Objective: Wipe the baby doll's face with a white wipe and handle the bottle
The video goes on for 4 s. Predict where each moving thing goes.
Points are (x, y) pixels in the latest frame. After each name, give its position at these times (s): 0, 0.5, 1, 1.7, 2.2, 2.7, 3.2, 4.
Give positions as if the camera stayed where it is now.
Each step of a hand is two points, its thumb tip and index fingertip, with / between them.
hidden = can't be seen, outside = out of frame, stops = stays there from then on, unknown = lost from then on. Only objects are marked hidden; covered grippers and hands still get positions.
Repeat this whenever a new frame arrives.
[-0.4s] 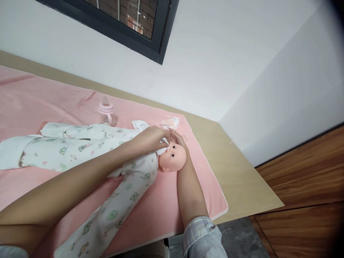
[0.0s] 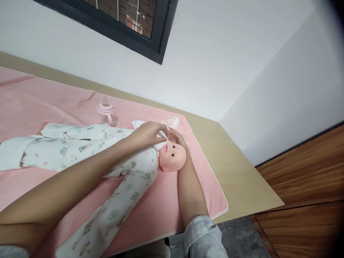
white wipe: (161, 140) (154, 125) (160, 121) (170, 123) (170, 123) (170, 123) (170, 123) hidden
baby bottle with pink handles: (107, 113) (107, 113) (107, 113) (107, 113) (107, 113) (103, 111) (108, 101) (152, 117)
clear bottle cap: hidden hidden hidden hidden (184, 139) (184, 138) (190, 129) (166, 110)
left hand: (165, 138)/(168, 137) (154, 120)/(157, 115) (158, 117)/(155, 115) (129, 93)/(128, 95) (101, 101)/(94, 90) (112, 117)/(109, 109) (121, 106)/(112, 96) (154, 127)/(160, 107)
right hand: (173, 130)/(170, 128) (171, 133)/(164, 129) (170, 125)/(164, 120) (174, 130)/(176, 124) (191, 132)/(189, 129) (182, 132)/(185, 131) (185, 126)/(192, 124) (154, 117)/(163, 96)

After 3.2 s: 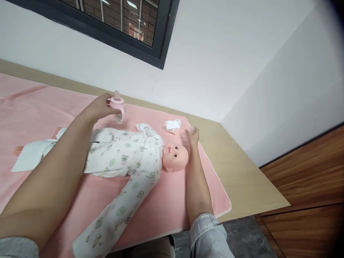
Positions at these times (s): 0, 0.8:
baby bottle with pink handles: (118, 108) (156, 121)
clear bottle cap: (192, 130) (168, 114)
left hand: (127, 111)/(118, 101) (157, 130)/(162, 111)
right hand: (187, 128)/(193, 125) (157, 120)/(165, 101)

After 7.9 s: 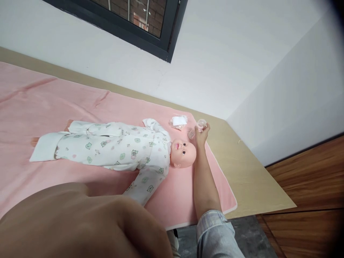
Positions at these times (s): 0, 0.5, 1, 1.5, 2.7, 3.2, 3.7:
baby bottle with pink handles: (196, 130) (196, 130) (197, 120) (170, 113) (124, 106) (121, 109) (117, 112)
clear bottle cap: (202, 125) (202, 125) (206, 113) (182, 103) (193, 135) (192, 135) (198, 134)
right hand: (197, 127)/(207, 123) (195, 127)/(206, 123) (198, 116)/(209, 111) (169, 111)/(182, 96) (189, 134)/(196, 132) (188, 136)/(197, 131) (197, 130)/(199, 128)

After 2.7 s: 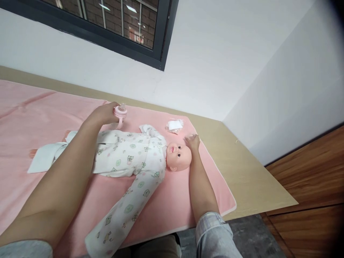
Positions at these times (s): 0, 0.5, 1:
baby bottle with pink handles: (120, 115) (117, 118) (114, 120)
right hand: (186, 137)/(192, 135) (185, 139)/(194, 134) (192, 133)/(195, 131)

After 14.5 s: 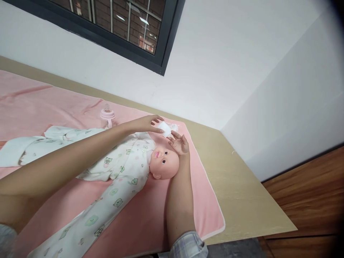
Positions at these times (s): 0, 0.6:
left hand: (164, 132)/(164, 121) (163, 125)/(160, 125)

